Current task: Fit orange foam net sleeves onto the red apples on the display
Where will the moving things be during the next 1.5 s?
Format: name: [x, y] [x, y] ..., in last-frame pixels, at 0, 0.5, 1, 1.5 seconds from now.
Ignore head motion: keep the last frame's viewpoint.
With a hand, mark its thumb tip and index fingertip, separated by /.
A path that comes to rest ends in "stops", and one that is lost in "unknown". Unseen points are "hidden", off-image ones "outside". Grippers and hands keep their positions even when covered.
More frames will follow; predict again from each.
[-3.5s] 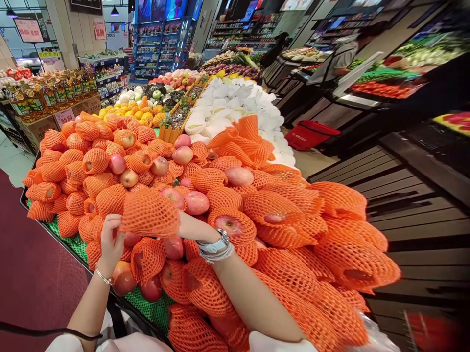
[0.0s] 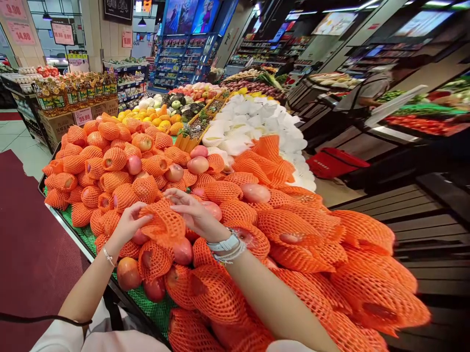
orange foam net sleeve: [163, 222] [154, 222] [150, 227] [145, 214]
left hand: [156, 216]/[154, 212] [139, 214]/[138, 204] [131, 222]/[131, 210] [115, 204]/[122, 205]
right hand: [168, 207]/[165, 197] [174, 200]/[167, 194] [156, 223]/[143, 229] [169, 201]/[159, 192]

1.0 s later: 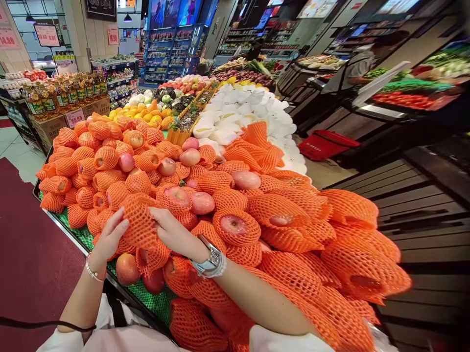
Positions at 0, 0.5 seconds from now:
orange foam net sleeve: [137, 222] [129, 210]
left hand: [124, 219]/[125, 208] [106, 203]/[114, 203]
right hand: [148, 218]/[136, 225] [158, 195]/[149, 187]

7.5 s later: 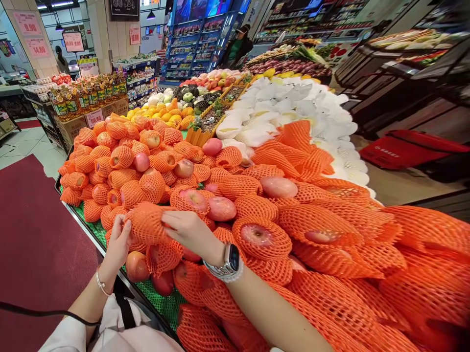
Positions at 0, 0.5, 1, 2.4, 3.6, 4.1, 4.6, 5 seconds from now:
orange foam net sleeve: [148, 221] [143, 215] [149, 215] [155, 198] [168, 220] [143, 163] [145, 164] [147, 160]
red apple: [147, 222] [143, 217] [149, 215] [155, 198] [168, 220] [142, 163] [143, 164] [145, 160]
orange foam net sleeve: hidden hidden hidden hidden hidden hidden [278, 149] [283, 140]

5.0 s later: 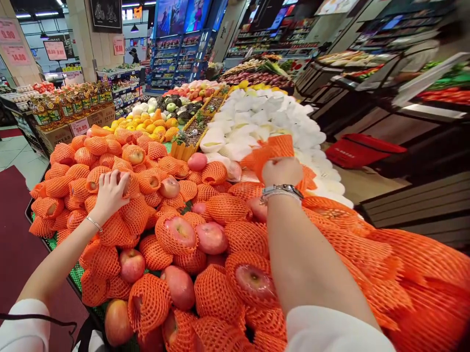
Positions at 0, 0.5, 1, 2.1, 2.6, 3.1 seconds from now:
orange foam net sleeve: [125, 183] [120, 190] [109, 195] stops
red apple: [123, 183] [118, 190] [107, 194] stops
orange foam net sleeve: [263, 159] [224, 142] [137, 275] outside outside outside
left hand: [128, 195]/[127, 173] [120, 205]/[118, 181] [114, 259]/[109, 246] outside unknown
right hand: [272, 163]/[268, 162] [236, 145]/[231, 135] [141, 259]/[126, 233] outside unknown

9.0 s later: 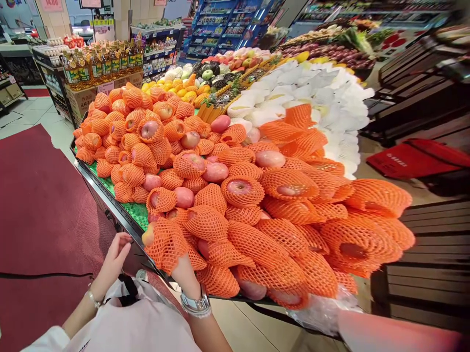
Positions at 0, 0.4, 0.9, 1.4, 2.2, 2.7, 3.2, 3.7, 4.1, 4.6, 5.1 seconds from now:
orange foam net sleeve: [167, 244] [166, 244] [163, 244] [164, 239] [151, 232] [150, 233] [155, 234] [155, 242] [150, 241] [147, 242] [147, 244]
red-yellow apple: [154, 237] [157, 238] [158, 241] [159, 237] [150, 231] [149, 233] [154, 234] [153, 241] [149, 240] [146, 242] [147, 244]
left hand: [129, 244]/[131, 242] [160, 241]/[154, 236] [152, 229]/[145, 231] [146, 225]/[148, 219] [129, 216]/[138, 215] [147, 230]/[143, 215] [142, 238]/[140, 221] [138, 237]/[140, 238] [136, 240]/[135, 234] [130, 243]/[131, 244] [132, 246]/[132, 243]
right hand: [162, 247]/[152, 237] [156, 249]/[150, 237] [160, 248]/[150, 233] [154, 242]/[149, 225] [163, 245]/[151, 233] [152, 244]/[156, 220] [150, 239]/[163, 217] [152, 243]/[164, 226] [156, 241]/[150, 228] [148, 247]/[146, 230] [151, 244]/[147, 233]

